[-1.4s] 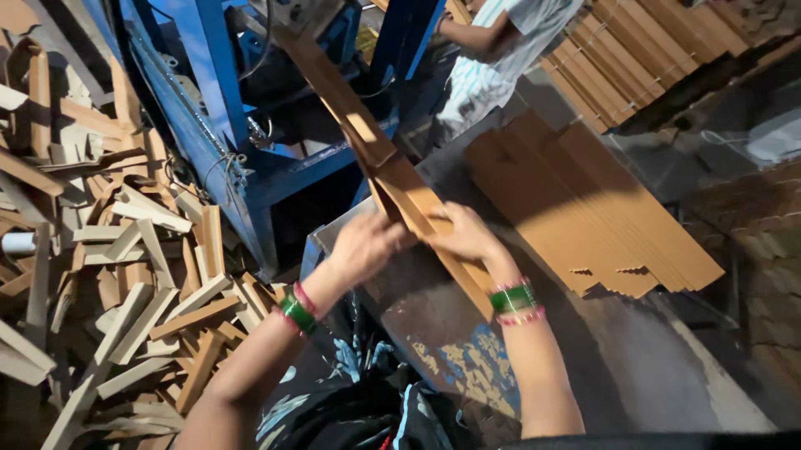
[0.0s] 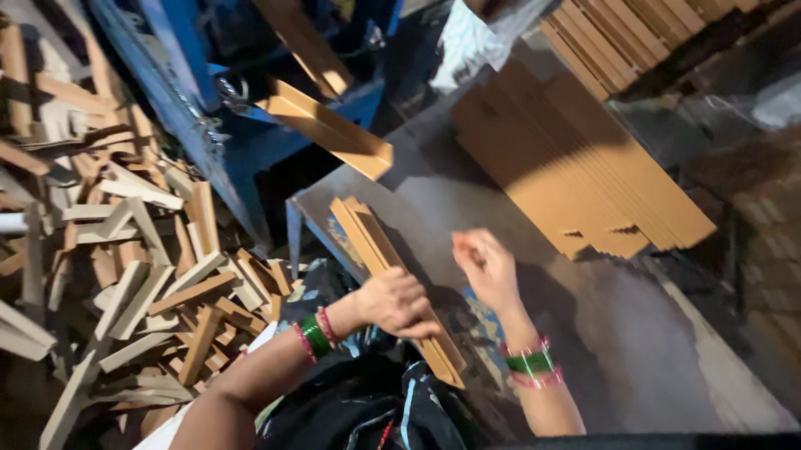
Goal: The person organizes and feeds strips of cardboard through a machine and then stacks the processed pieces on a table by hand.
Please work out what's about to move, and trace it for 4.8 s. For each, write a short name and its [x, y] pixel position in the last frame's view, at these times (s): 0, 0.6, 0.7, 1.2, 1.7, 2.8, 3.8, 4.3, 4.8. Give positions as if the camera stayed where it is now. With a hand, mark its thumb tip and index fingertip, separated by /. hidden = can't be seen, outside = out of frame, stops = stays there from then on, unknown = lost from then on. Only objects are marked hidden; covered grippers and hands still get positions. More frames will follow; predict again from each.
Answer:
stack of nested brown cardboard angle strips: [396, 290] [350, 250] [351, 251] [344, 244] [342, 256] [346, 263] [355, 257] [363, 246] [479, 187]
brown cardboard angle strip: [328, 127] [332, 136] [334, 137] [407, 235] [361, 242] hidden hidden hidden hidden
brown cardboard angle strip: [304, 44] [321, 71] [329, 76] [416, 210] [386, 209] [388, 250] hidden hidden hidden
brown cardboard angle strip: hidden hidden hidden [247, 7] [247, 7] [247, 7] [360, 221] hidden hidden
left hand: [438, 332]/[411, 310] [386, 273]/[366, 269] [387, 272]/[368, 268] [383, 273]/[381, 261] [386, 288]/[368, 267] [380, 279]/[384, 247] [386, 283]/[387, 247] [415, 290]/[392, 258] [424, 164]/[446, 175]
right hand: [457, 253]/[456, 239] [358, 159]/[375, 129] [364, 164]/[375, 142] [455, 274]/[447, 265] [457, 269]/[449, 263] [386, 231]/[374, 216] [463, 283]/[454, 275] [462, 291]/[457, 280] [424, 266]/[474, 203]

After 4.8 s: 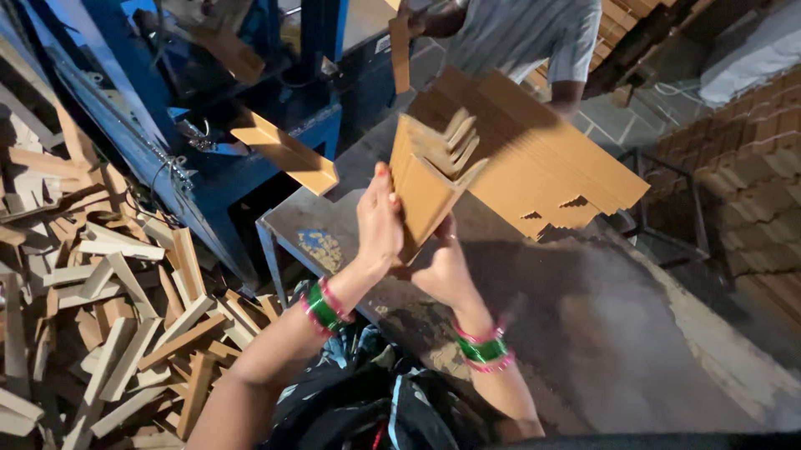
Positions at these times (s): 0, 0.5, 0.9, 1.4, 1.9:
stack of nested brown cardboard angle strips: [428, 188] [386, 205] [462, 213] [461, 208] [472, 221]
brown cardboard angle strip: [285, 153] [285, 153] [285, 153] [277, 161] [276, 168]
brown cardboard angle strip: [228, 53] [228, 53] [228, 53] [228, 53] [272, 122]
left hand: [378, 176]/[401, 183] [409, 260]/[411, 241] [457, 253]/[459, 237] [327, 233]/[327, 199] [303, 229]/[308, 206]
right hand: [392, 270]/[431, 205] [401, 275]/[412, 221] [473, 250]/[485, 201] [448, 241]/[464, 186] [320, 190]/[329, 178]

